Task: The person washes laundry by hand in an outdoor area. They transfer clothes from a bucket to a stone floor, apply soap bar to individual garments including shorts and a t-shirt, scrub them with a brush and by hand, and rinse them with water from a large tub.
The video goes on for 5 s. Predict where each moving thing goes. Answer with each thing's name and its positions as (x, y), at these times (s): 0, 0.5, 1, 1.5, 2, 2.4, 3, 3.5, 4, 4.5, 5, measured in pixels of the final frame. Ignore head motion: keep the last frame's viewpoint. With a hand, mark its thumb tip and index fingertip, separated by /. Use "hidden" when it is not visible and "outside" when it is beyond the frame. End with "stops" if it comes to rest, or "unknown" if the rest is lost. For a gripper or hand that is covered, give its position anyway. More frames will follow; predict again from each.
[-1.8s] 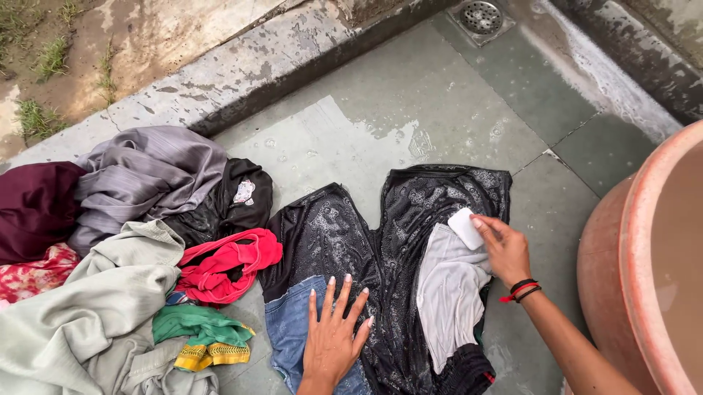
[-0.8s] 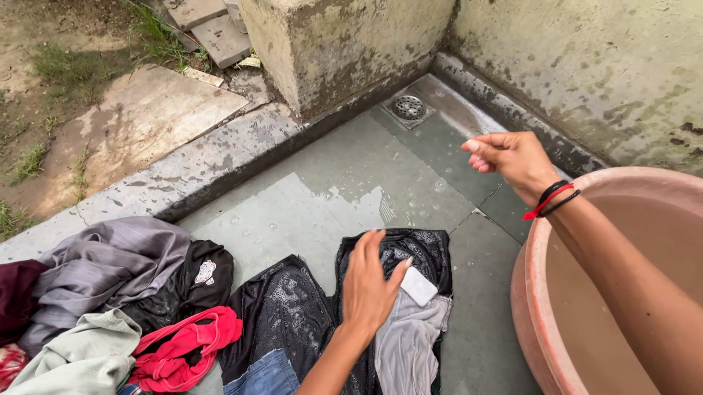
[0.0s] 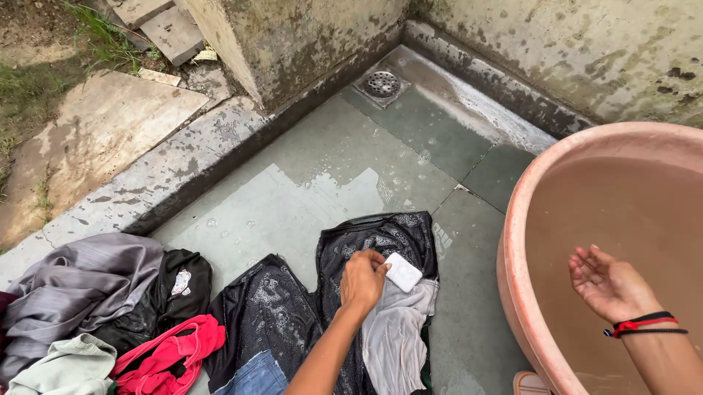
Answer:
black shorts with blue and grey panels: (330, 313) (326, 319) (329, 331) (343, 333) (347, 351) (355, 344) (377, 366) (377, 381) (343, 305) (337, 301) (355, 287)
left hand: (386, 263)/(379, 258) (383, 278)/(379, 279) (308, 370)/(284, 341) (324, 389)/(303, 355) (265, 326)/(247, 297) (312, 295)/(291, 273) (358, 358)/(350, 334) (346, 366)/(337, 353) (310, 331)/(293, 304) (309, 317)/(293, 289) outside/(338, 386)
right hand: (592, 246)/(582, 246) (443, 283)/(438, 271) (397, 242)/(400, 225) (298, 375)/(286, 336) (377, 325)/(373, 284) (376, 243)/(388, 225) (360, 334)/(356, 314) (360, 338)/(368, 332) (349, 347)/(351, 307) (333, 370)/(338, 314) (329, 369)/(316, 335)

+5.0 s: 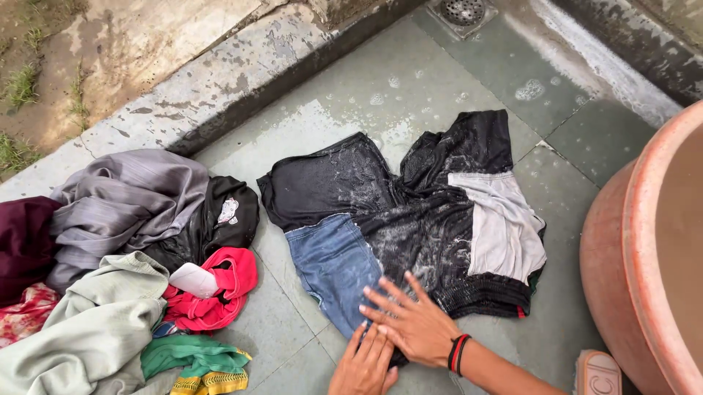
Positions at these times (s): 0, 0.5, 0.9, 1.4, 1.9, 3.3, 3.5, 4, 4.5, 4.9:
black shorts with blue and grey panels: (406, 233) (402, 244) (406, 257) (408, 264) (408, 270) (392, 287) (402, 288) (405, 302) (409, 346) (402, 294)
left hand: (396, 370)/(388, 329) (378, 378)/(380, 368) (375, 388)/(378, 381) outside/(375, 392) outside unknown
right hand: (386, 314)/(375, 280) (371, 354)/(346, 328) (347, 256)/(341, 223) (320, 298)/(303, 270) (297, 296)/(286, 256) (422, 217)/(423, 184) (442, 181)/(458, 152) (462, 213)/(466, 200) (418, 343)/(416, 309) (425, 241)/(439, 225)

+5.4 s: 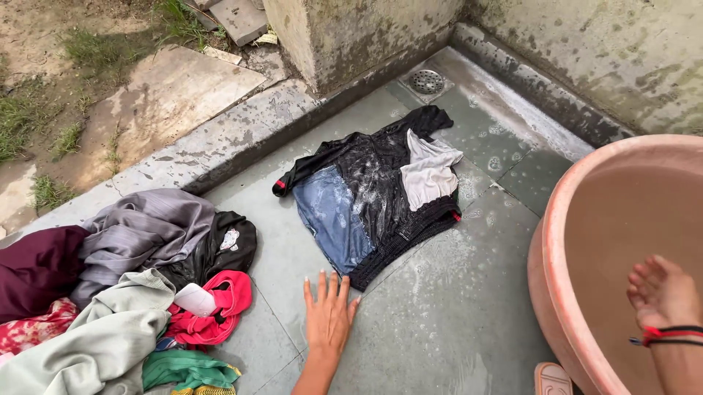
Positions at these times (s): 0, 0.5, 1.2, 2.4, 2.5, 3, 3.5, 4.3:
black shorts with blue and grey panels: (376, 192) (374, 185) (373, 245) (364, 243) (366, 244) (359, 248) (364, 249) (346, 249)
peach scrub brush: (552, 381) (552, 381) (552, 381) (346, 349) (390, 306) (396, 291) (361, 260) (420, 246)
left hand: (358, 299)/(345, 275) (389, 275)/(376, 242) (319, 361)/(339, 328) (327, 380)/(333, 351) (323, 380)/(331, 352) (317, 386)/(326, 360) (326, 383)/(330, 362) (353, 343)/(361, 316)
right hand: (658, 266)/(648, 261) (541, 162)/(547, 201) (519, 391)/(534, 358) (365, 368)/(350, 345) (398, 331)/(386, 309) (400, 317)/(388, 295) (366, 287)/(353, 269) (422, 267)/(421, 242)

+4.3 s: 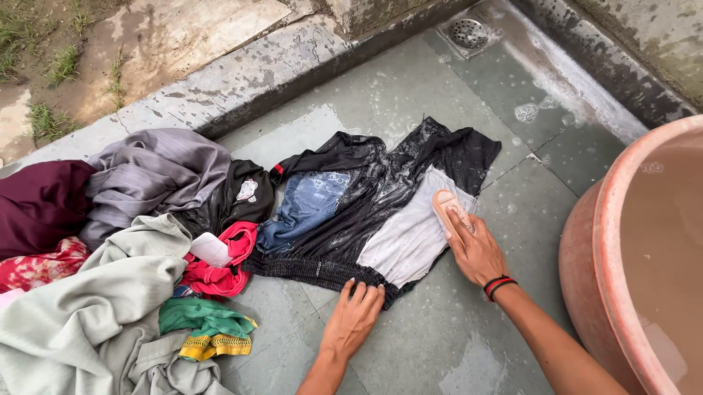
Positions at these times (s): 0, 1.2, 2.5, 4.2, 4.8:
black shorts with blue and grey panels: (371, 214) (371, 238) (388, 279) hidden hidden
peach scrub brush: (454, 217) (367, 301) (411, 181) (325, 347) (309, 277)
left hand: (370, 310)/(380, 283) (361, 357)/(360, 351) (369, 383)/(367, 370) unknown
right hand: (450, 240)/(451, 213) (388, 317)/(365, 303) (411, 221)/(404, 201) (362, 353)/(333, 348) (349, 298)/(317, 294)

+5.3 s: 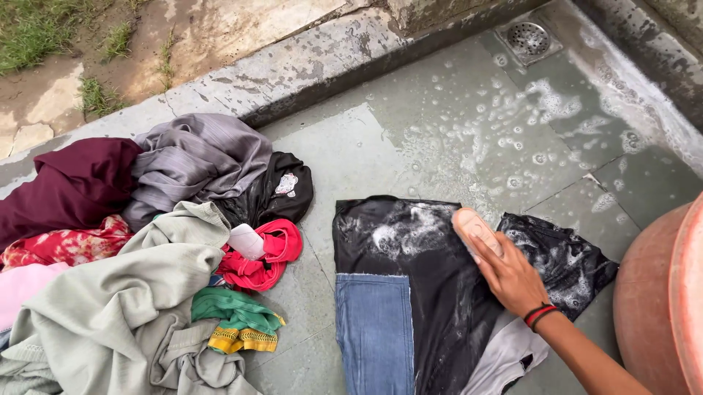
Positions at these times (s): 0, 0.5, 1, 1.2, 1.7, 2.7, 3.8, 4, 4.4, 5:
black shorts with blue and grey panels: (456, 302) (450, 307) (449, 301) (452, 299) (449, 296) (398, 319) (406, 290) (402, 286) (403, 284) (407, 277)
peach scrub brush: (479, 237) (445, 214) (379, 238) (391, 193) (363, 221) (462, 212) (490, 210) (470, 219) (493, 169) (404, 287)
left hand: (402, 381)/(392, 380) (382, 352)/(371, 312) (365, 350)/(363, 320) (368, 353)/(364, 323) (365, 346)/(363, 315) (309, 320)/(304, 285) (428, 329)/(389, 279) (428, 323)/(387, 273) (425, 325)/(383, 277) (421, 325)/(381, 279)
right hand: (468, 252)/(462, 227) (446, 243)/(435, 220) (394, 254)/(375, 240) (390, 227)/(379, 207) (371, 250)/(354, 233) (461, 239)/(456, 211) (491, 241)/(478, 215) (473, 252)/(469, 225) (483, 190)/(484, 169) (422, 277)/(405, 255)

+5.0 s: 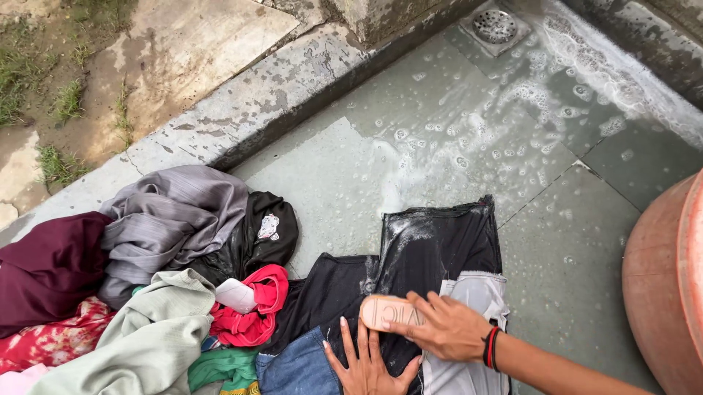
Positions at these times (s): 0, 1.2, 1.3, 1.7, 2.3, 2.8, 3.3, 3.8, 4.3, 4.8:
black shorts with blue and grey panels: (395, 307) (390, 307) (387, 306) (387, 310) (388, 318) (382, 320) (417, 320) (444, 320) (453, 324) (452, 337)
peach scrub brush: (395, 315) (399, 210) (395, 270) (408, 228) (421, 198) (236, 215) stops
left hand: (417, 357)/(368, 315) (414, 357)/(369, 325) (413, 356)/(369, 325) (412, 357)/(367, 327) (409, 360)/(366, 330) (407, 356)/(366, 319) (499, 325)/(476, 276) (451, 314)/(430, 278) (463, 327)/(449, 288) (443, 290)/(416, 259)
right hand: (410, 308)/(389, 288) (400, 238)/(388, 214) (410, 296)/(394, 276) (409, 256)/(399, 233) (412, 199)/(427, 176) (362, 281)/(356, 260) outside outside outside (465, 272)/(473, 252)

